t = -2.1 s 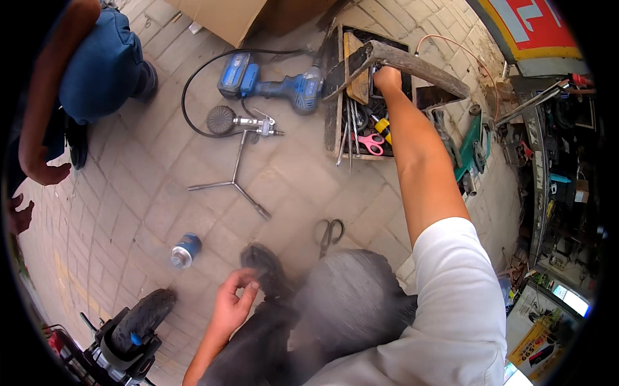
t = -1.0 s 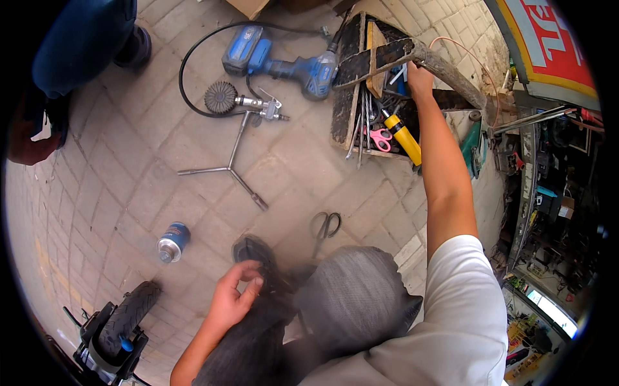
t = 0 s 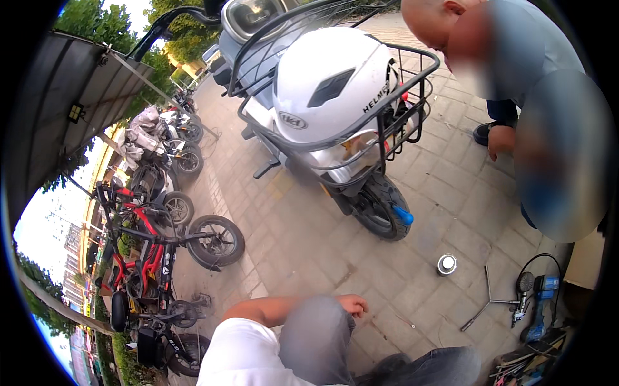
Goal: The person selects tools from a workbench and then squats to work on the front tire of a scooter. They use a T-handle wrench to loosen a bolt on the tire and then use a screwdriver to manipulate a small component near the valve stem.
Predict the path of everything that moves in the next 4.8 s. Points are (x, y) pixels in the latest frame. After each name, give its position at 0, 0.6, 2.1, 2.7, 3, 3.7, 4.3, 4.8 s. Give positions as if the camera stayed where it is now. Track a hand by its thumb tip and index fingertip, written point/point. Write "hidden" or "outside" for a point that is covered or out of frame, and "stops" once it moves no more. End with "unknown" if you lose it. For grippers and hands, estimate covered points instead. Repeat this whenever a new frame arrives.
blue-handled tire plug insertion tool: (510, 382) (375, 285) (362, 240) (371, 242) (375, 242) (363, 238) (357, 239) (346, 242)
gray tire plug strip with blue backing: hidden hidden (336, 236) (349, 232) (355, 224) (343, 224) hidden hidden
left hand: (363, 310)/(366, 311) (396, 257)/(413, 232) (326, 242)/(342, 208) (341, 236)/(347, 230) (349, 227)/(355, 226) (335, 225)/(346, 220) (340, 228)/(342, 226) (335, 228)/(336, 230)
right hand: (510, 385)/(517, 383) (377, 264)/(382, 257) (341, 238)/(344, 233) (351, 238)/(351, 229) (360, 233)/(357, 225) (347, 229)/(345, 220) (352, 236)/(346, 226) (349, 241)/(342, 232)

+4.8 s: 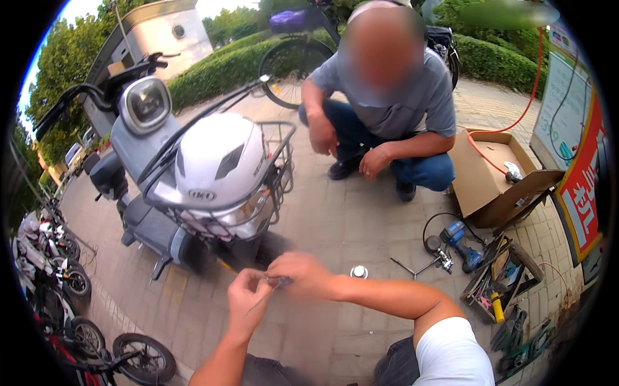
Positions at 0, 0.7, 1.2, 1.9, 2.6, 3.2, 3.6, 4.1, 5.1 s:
blue-handled tire plug insertion tool: (281, 283) (295, 270) (293, 265) (290, 269) (287, 270) (285, 275) (290, 262) (298, 262) (284, 267)
gray tire plug strip with blue backing: hidden (270, 275) (269, 266) (266, 269) (266, 269) (262, 273) (268, 276) (274, 267) (235, 277)
left hand: (266, 278)/(268, 278) (262, 277)/(267, 275) (266, 272)/(265, 267) (263, 272)/(265, 268) (260, 271)/(262, 267) (261, 274)/(260, 272) (263, 279)/(260, 275) (271, 274)/(267, 267) (229, 272)/(227, 266)
right hand: (282, 282)/(275, 276) (274, 279)/(273, 273) (274, 271)/(276, 263) (274, 275)/(274, 268) (274, 274)/(273, 267) (273, 280)/(270, 271) (271, 273)/(273, 274) (281, 268)/(284, 269) (285, 272)/(290, 275)

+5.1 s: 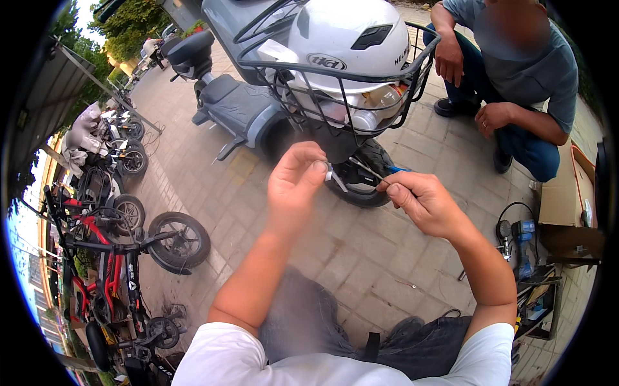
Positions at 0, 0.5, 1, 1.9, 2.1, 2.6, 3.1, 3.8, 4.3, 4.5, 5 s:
blue-handled tire plug insertion tool: (387, 182) (378, 193) (377, 197) (377, 194) (379, 179) (371, 185) (367, 183) (379, 195) (380, 194) (385, 192) (383, 212)
gray tire plug strip with blue backing: (329, 175) (340, 179) (343, 179) (344, 183) (345, 165) (348, 158) (332, 159) (346, 173) (355, 184) (362, 183) (354, 186)
left hand: (324, 167)/(323, 159) (337, 179)/(334, 171) (341, 178)/(337, 173) (340, 178)/(339, 176) (340, 172)/(341, 159) (331, 166)/(333, 160) (330, 170)/(334, 169) (353, 196)/(346, 202) (354, 213)/(348, 216) (344, 190)/(341, 174) (351, 189)/(341, 183)
right hand: (389, 189)/(388, 194) (377, 194)/(386, 210) (374, 196)/(376, 214) (376, 195)/(381, 206) (378, 183)/(379, 180) (368, 191)/(369, 181) (366, 184)/(371, 186) (372, 199)/(395, 204) (375, 195)/(403, 203) (381, 195)/(402, 211) (375, 200)/(394, 228)

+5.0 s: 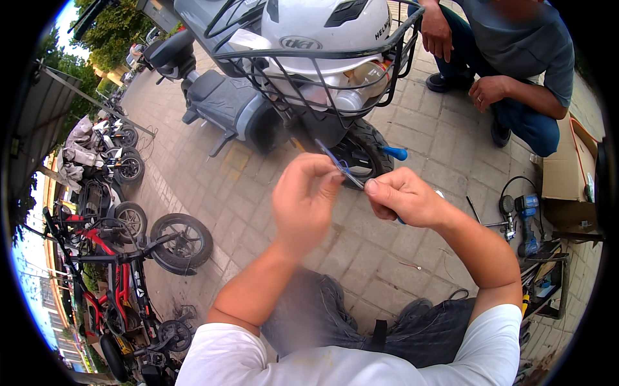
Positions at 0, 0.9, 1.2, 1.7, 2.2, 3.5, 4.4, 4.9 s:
blue-handled tire plug insertion tool: (377, 196) (379, 166) (377, 167) (384, 161) (389, 162) (375, 174) stops
gray tire plug strip with blue backing: (343, 171) (347, 153) (347, 154) (360, 168) (365, 169) (343, 173) (349, 167) (349, 173)
left hand: (340, 174)/(329, 168) (313, 153)/(318, 155) (355, 178)/(353, 190) (370, 205)/(357, 217) (324, 160)/(347, 166) (311, 157)/(305, 150) (340, 171)/(340, 163) (344, 170)/(345, 163)
right hand: (367, 183)/(391, 212) (379, 168)/(408, 172) (372, 170)/(400, 178) (378, 162)/(399, 177) (381, 166)/(406, 177) (374, 177)/(404, 177) stops

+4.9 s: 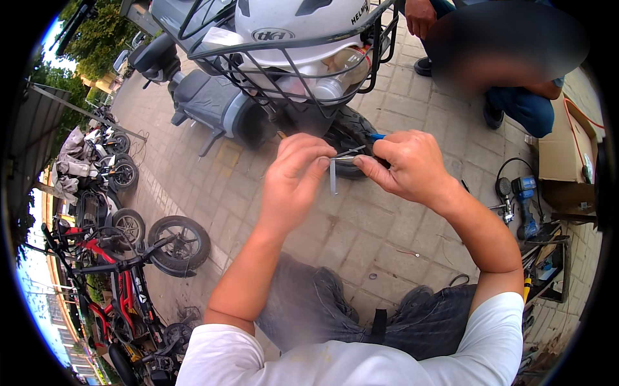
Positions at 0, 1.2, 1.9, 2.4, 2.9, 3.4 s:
blue-handled tire plug insertion tool: (364, 160) (364, 158) (380, 189) (386, 187) (375, 165) (375, 176)
gray tire plug strip with blue backing: (333, 164) (338, 141) (340, 150) (335, 141) (329, 147) (330, 138)
left hand: (328, 161)/(328, 154) (331, 163)/(329, 153) (333, 163)/(329, 158) (332, 158)/(327, 154) (316, 154)/(326, 145) (321, 154)/(321, 145)
right hand: (361, 163)/(392, 164) (356, 162)/(384, 171) (358, 171)/(373, 193) (358, 169)/(374, 181) (357, 155)/(375, 179) (350, 158)/(367, 185)

